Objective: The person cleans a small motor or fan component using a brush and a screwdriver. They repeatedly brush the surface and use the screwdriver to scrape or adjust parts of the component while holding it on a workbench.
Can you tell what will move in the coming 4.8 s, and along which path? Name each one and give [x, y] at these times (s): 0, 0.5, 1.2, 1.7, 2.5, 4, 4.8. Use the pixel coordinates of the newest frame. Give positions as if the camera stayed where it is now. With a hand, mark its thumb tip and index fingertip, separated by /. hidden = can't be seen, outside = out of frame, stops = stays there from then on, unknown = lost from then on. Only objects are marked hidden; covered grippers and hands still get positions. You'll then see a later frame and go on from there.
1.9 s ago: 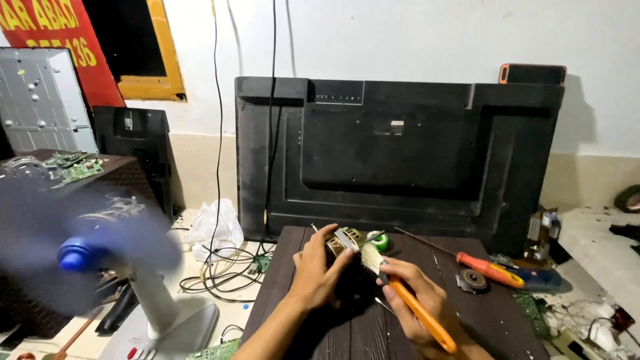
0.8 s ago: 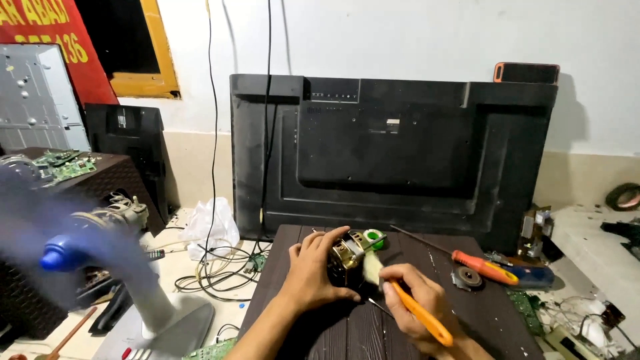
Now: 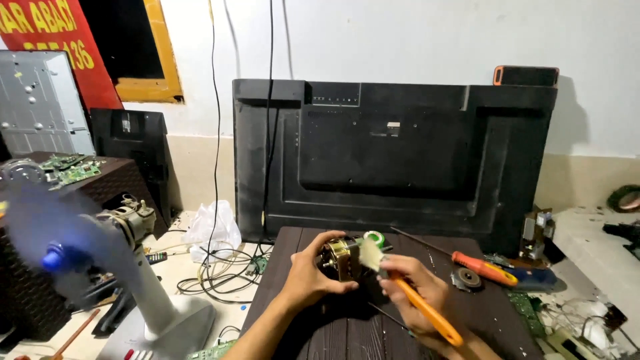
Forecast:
brass fan motor with shaft: [341, 259] [344, 249] [329, 243] [331, 247] [330, 254] [342, 254] [350, 261]
orange-handled paintbrush: [408, 291] [401, 289] [389, 295] [384, 298] [368, 308] [389, 301] [450, 289]
left hand: [356, 291]/[344, 239] [357, 272]/[336, 235] [303, 239]/[333, 233] [302, 239]/[345, 238] [303, 240]/[353, 245] [346, 270]/[345, 246] [336, 265]/[362, 246]
right hand: [382, 286]/[379, 273] [390, 297]/[388, 276] [380, 292]/[365, 279] [376, 298]/[362, 287] [368, 321]/[353, 316] [381, 296]/[375, 292] [419, 276]/[409, 279]

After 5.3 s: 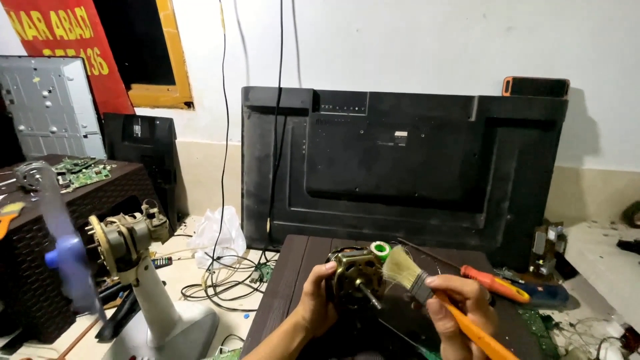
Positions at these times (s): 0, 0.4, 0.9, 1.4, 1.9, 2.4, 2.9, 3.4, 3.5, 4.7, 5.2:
brass fan motor with shaft: [355, 277] [351, 283] [357, 281] [352, 279] [352, 280] [339, 262] [337, 268] [353, 271] [353, 276] [356, 270] [345, 271]
orange-handled paintbrush: [447, 308] [420, 315] [437, 332] [417, 315] [387, 335] [387, 332] [412, 319] [388, 303] [388, 311] [468, 327] [397, 340]
left hand: [334, 263]/[368, 262] [334, 265]/[372, 266] [335, 269]/[371, 270] [335, 268]/[369, 267] [327, 263]/[362, 261] [314, 250]/[341, 239] [311, 254]/[338, 243] [340, 275]/[363, 248] [339, 274]/[363, 247] [348, 266]/[357, 251] [332, 263]/[345, 259]
right hand: [430, 300]/[426, 289] [415, 313]/[408, 306] [424, 317]/[419, 316] [400, 319]/[404, 314] [380, 328]/[391, 333] [378, 329]/[361, 318] [401, 315]/[389, 298] [372, 306]/[390, 319] [373, 306]/[385, 312] [458, 322]/[430, 295] [373, 333]/[366, 320]

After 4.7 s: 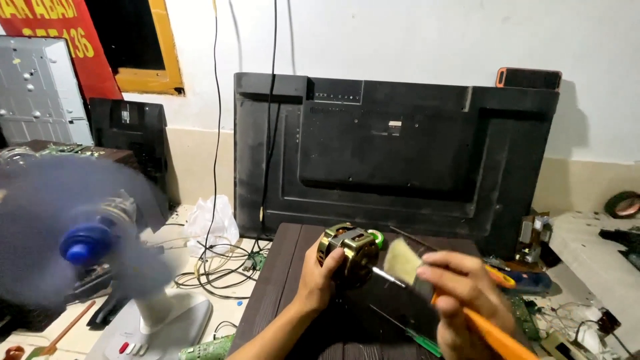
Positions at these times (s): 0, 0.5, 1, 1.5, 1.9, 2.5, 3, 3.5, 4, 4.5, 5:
brass fan motor with shaft: [349, 253] [339, 254] [343, 258] [358, 286] [365, 284] [364, 282] [364, 268] [367, 268] [355, 252] stops
orange-handled paintbrush: [455, 303] [383, 321] hidden [441, 278] [431, 258] [462, 268] [447, 265] [457, 261] [422, 275] [409, 274] [409, 274]
small green screwdriver: [408, 331] [408, 331] [408, 331] [408, 331] [408, 331] [408, 331] [408, 331] [408, 331] [408, 331] [409, 306] [424, 285]
left hand: [341, 249]/[351, 235] [326, 247]/[339, 243] [341, 268]/[355, 235] [369, 304]/[375, 261] [375, 298]/[376, 265] [376, 294]/[377, 261] [364, 265]/[366, 254] [351, 245]/[356, 247] [335, 234]/[346, 251] [343, 236]/[347, 244] [362, 256]/[348, 240]
right hand: [446, 298]/[420, 274] [365, 311]/[359, 298] [405, 300]/[413, 289] [410, 280]/[404, 269] [412, 267]/[404, 258] [421, 267]/[411, 251] [418, 266]/[408, 258] [425, 262]/[414, 261] [415, 280]/[422, 285] [387, 309]/[391, 306] [399, 283]/[399, 283]

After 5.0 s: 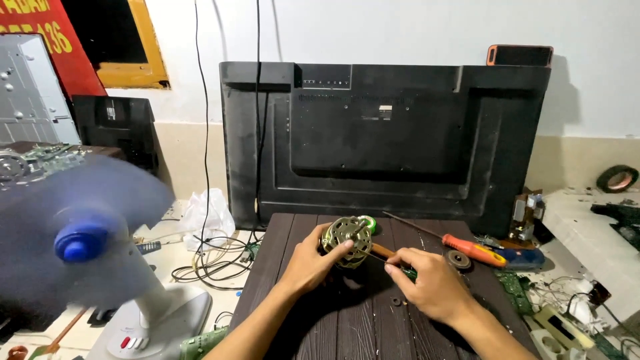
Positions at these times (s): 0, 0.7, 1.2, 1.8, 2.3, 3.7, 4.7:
left hand: [351, 242]/[338, 227] [352, 255]/[345, 225] [351, 250]/[343, 226] [351, 245]/[342, 227] [365, 275]/[342, 218] [365, 279]/[339, 217] [360, 277]/[337, 214]
right hand: [389, 266]/[389, 266] [392, 264]/[386, 258] [395, 265]/[385, 258] [386, 266]/[372, 242] [400, 259]/[400, 266] [401, 278]/[390, 272] [396, 278]/[386, 270]

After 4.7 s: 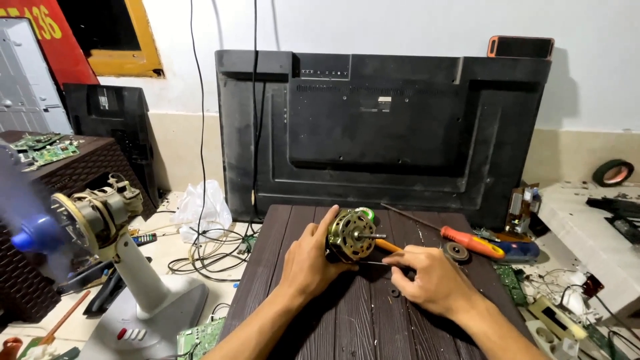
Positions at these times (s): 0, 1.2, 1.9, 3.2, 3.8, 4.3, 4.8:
small green screwdriver: [392, 263] [396, 265] [394, 267] [389, 272] [395, 275] [413, 257] [412, 258]
left hand: [358, 269]/[334, 206] [351, 269]/[336, 206] [352, 269]/[333, 206] [346, 270]/[339, 207] [348, 254]/[351, 217] stops
right hand: [394, 271]/[384, 263] [385, 255]/[405, 278] [382, 258]/[415, 287] [386, 265]/[391, 292] [388, 277]/[395, 298] [402, 255]/[408, 268] [401, 258]/[407, 272]

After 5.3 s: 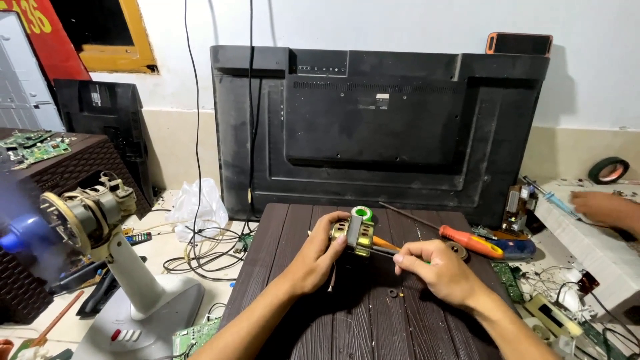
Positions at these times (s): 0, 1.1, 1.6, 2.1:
brass fan motor with shaft: [354, 235] [355, 254] [350, 233] [353, 234]
small green screwdriver: [400, 258] [400, 260] [412, 242] [420, 237]
left hand: [344, 236]/[348, 216] [342, 242]/[355, 228] [346, 236]/[346, 212] [344, 243]/[337, 242]
right hand: [396, 257]/[399, 277] [384, 253]/[395, 258] [425, 216]/[416, 244] [411, 229]/[403, 232]

